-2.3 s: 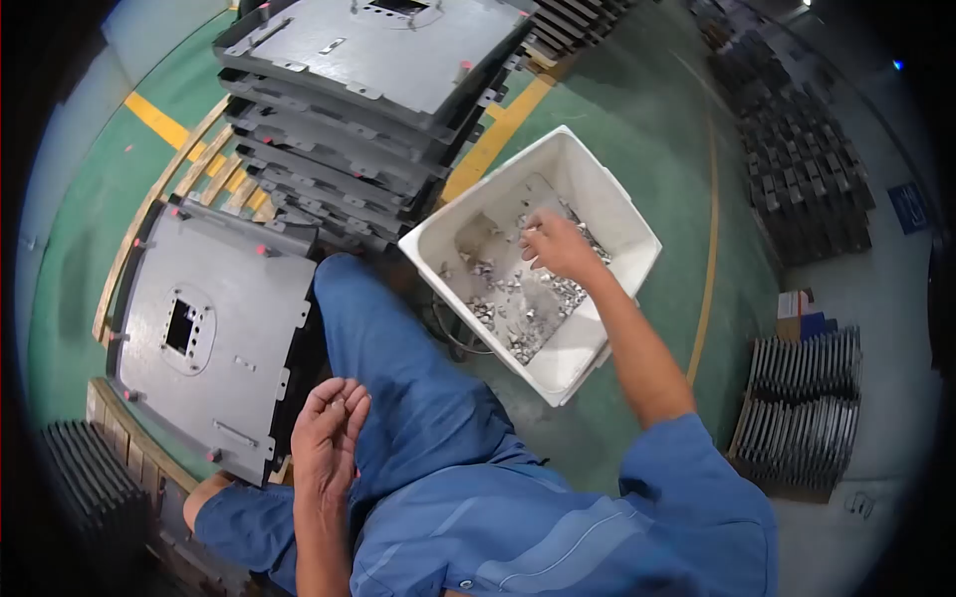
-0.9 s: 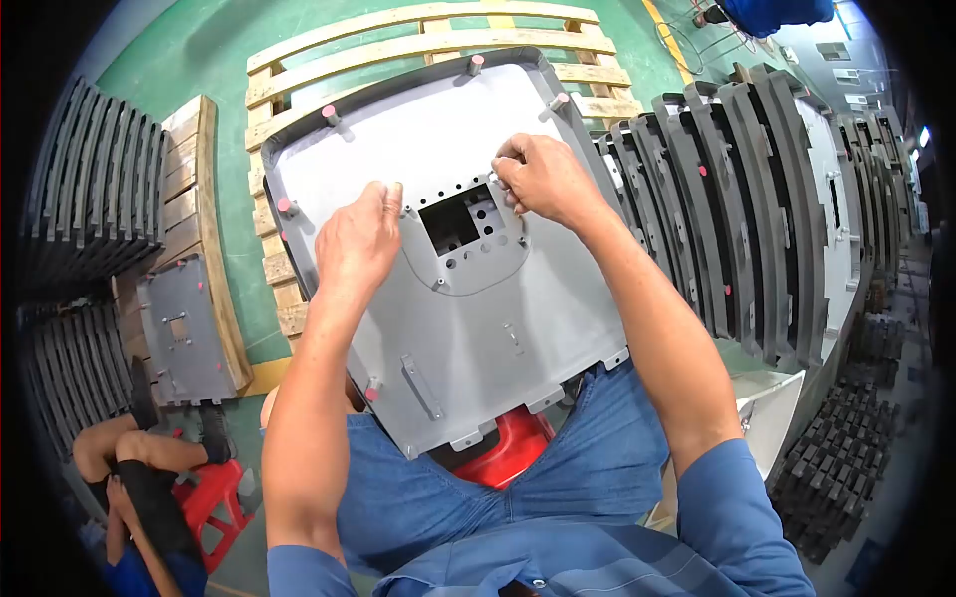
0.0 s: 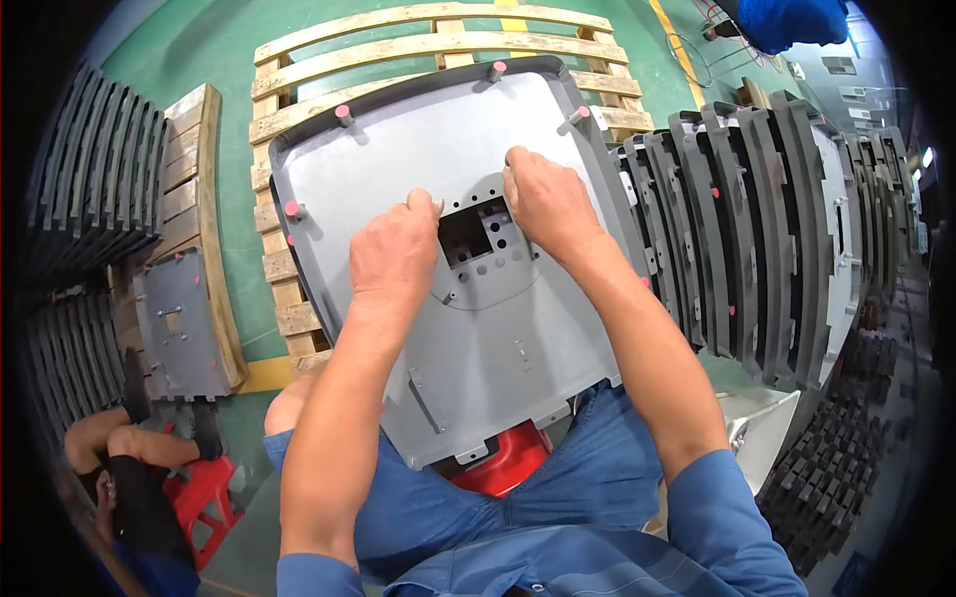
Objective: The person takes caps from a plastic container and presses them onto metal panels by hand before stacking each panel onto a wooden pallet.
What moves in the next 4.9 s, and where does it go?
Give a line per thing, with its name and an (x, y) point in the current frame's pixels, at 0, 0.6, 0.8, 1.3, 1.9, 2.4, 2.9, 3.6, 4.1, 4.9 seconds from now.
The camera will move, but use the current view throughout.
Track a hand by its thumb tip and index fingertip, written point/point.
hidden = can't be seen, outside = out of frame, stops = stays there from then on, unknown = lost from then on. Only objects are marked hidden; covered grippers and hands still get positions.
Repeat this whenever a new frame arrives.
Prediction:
small silver cap: hidden hidden hidden hidden hidden (422, 225) (426, 204) (417, 219) (429, 218) (422, 225)
left hand: (438, 208)/(413, 218) (433, 213)/(416, 223) (434, 217)/(417, 222) (416, 224)/(416, 222) (360, 260)/(367, 261) (416, 228)/(405, 242) (420, 202)/(406, 212) (431, 217)/(413, 215) (433, 221)/(422, 210) (421, 239)/(417, 209)
right hand: (510, 175)/(521, 171) (514, 190)/(511, 181) (509, 189)/(508, 180) (505, 186)/(510, 175) (553, 240)/(557, 239) (551, 253)/(556, 250) (542, 251)/(553, 251) (539, 262)/(544, 249) (536, 267)/(543, 250) (532, 273)/(540, 250)

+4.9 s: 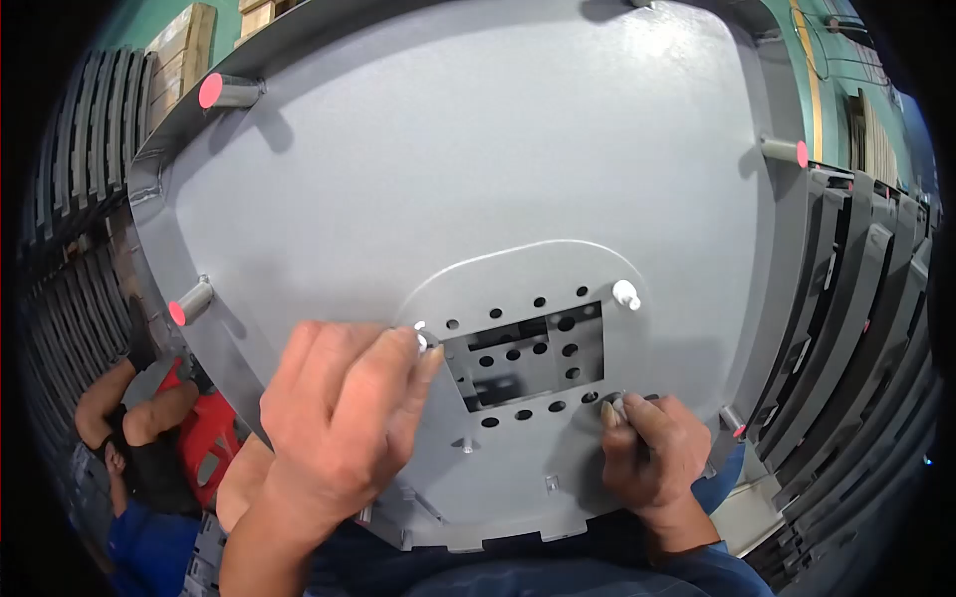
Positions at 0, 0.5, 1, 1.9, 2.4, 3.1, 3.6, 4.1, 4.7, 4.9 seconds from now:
small silver cap: hidden hidden hidden hidden hidden outside (487, 436) (469, 435) (464, 427) (464, 427)
left hand: (419, 357)/(404, 327) (417, 361)/(407, 354) (377, 477)/(332, 436) (464, 560)/(460, 541) (461, 545)/(464, 527) (332, 579)/(331, 563) (318, 589)/(325, 573) (309, 578)/(318, 564) (378, 548)/(377, 520) (403, 548)/(401, 522)
right hand: (604, 408)/(631, 397) (605, 409)/(630, 415) outside (648, 552)/(655, 541) (714, 583)/(722, 572) outside (489, 470)/(492, 446) (472, 455)/(480, 456) outside (737, 570)/(737, 560)

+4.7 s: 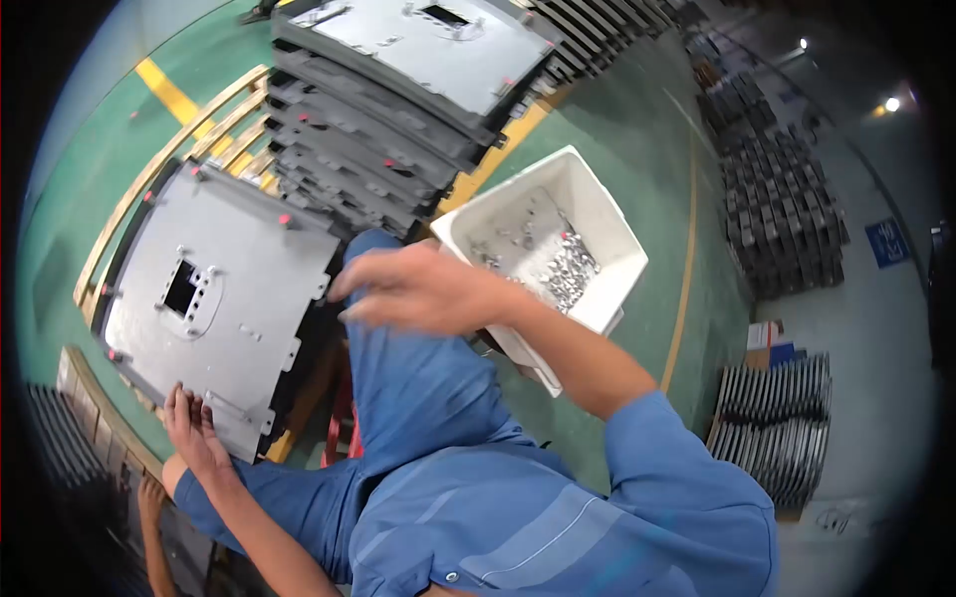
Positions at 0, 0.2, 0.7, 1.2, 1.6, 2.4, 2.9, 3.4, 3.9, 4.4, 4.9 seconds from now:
left hand: (176, 395)/(174, 383) (187, 391)/(183, 380) (261, 374)/(262, 365) (280, 370)/(280, 364) (282, 370)/(281, 363) (286, 373)/(284, 367) stops
right hand: (362, 304)/(356, 289) (559, 231)/(556, 232) (554, 285)/(546, 283) (542, 296)/(538, 296) (526, 277)/(525, 274) (516, 264)/(511, 264) (499, 254)/(497, 252) (507, 259)/(502, 253) (539, 230)/(538, 227) (568, 241)/(568, 237) (572, 279)/(564, 277)

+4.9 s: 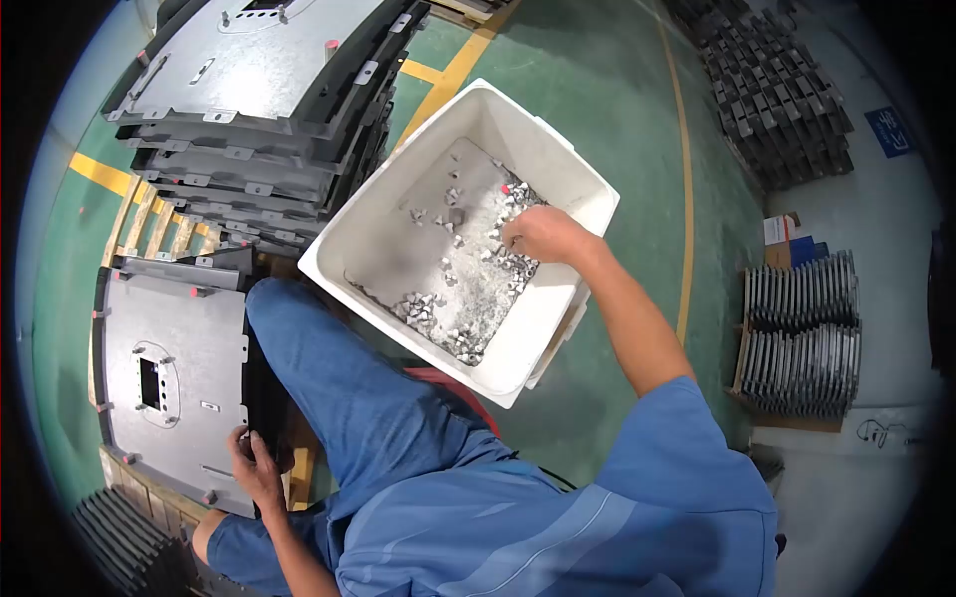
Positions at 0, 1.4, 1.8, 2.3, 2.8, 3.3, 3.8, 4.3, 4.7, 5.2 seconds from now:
small thin gray cap: hidden hidden (219, 465) (204, 474) (194, 476) (198, 474) (196, 476) (199, 473) stops
small thin gray cap: hidden (332, 354) (221, 468) (195, 448) (219, 480) (227, 478) stops
left hand: (252, 435)/(246, 428) (250, 439)/(244, 426) (217, 480)/(214, 462) (197, 481)/(204, 473) (192, 483)/(189, 478) (197, 479)/(194, 476) (196, 486)/(194, 481) (195, 479)/(197, 477) (196, 475)/(196, 478) (198, 470)/(198, 479)
right hand: (521, 246)/(512, 245) (335, 349)/(338, 344) (223, 473)/(228, 463) (196, 451)/(205, 446) (217, 477)/(217, 469) (224, 474)/(225, 468) stops

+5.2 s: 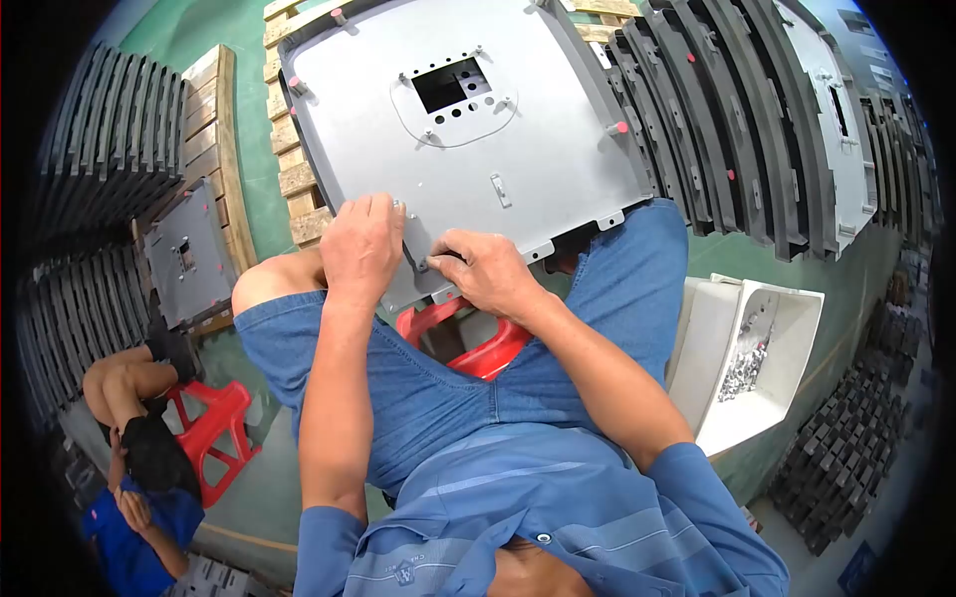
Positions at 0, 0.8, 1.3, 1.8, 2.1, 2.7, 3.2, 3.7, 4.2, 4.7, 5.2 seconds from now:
left hand: (399, 210)/(383, 214) (405, 200)/(389, 217) (334, 173)/(347, 205) (308, 166)/(346, 180) (308, 165)/(346, 181) (322, 164)/(351, 180) (326, 167)/(353, 186) (330, 167)/(357, 185) (336, 165)/(359, 183) unknown
right hand: (437, 261)/(441, 255) (435, 264)/(441, 256) (433, 258)/(434, 252) (423, 262)/(432, 259) (425, 265)/(431, 261) (419, 271)/(424, 265) (418, 274)/(424, 269) (420, 273)/(418, 266) (425, 267)/(431, 267) (416, 269)/(430, 266) (406, 265)/(430, 263)

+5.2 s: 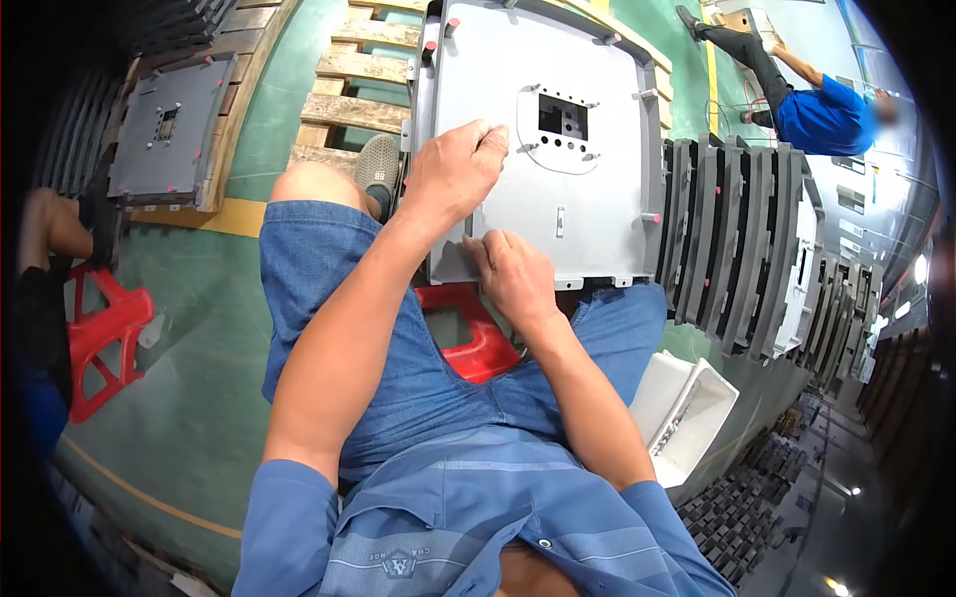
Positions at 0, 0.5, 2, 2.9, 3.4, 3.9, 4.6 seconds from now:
small thin gray cap: hidden hidden hidden hidden (691, 344) (584, 289) (521, 213)
left hand: (503, 133)/(489, 157) (515, 143)/(496, 159) (476, 187)/(477, 173) (471, 168)/(464, 146) (598, 286)/(605, 262) (578, 286)/(568, 277) (498, 172)/(497, 202)
right hand: (472, 245)/(494, 254) (535, 247)/(528, 252) (693, 441)/(690, 438) (680, 436)/(677, 436) (700, 360)/(683, 357) (593, 300)/(576, 309) (530, 217)/(527, 217)

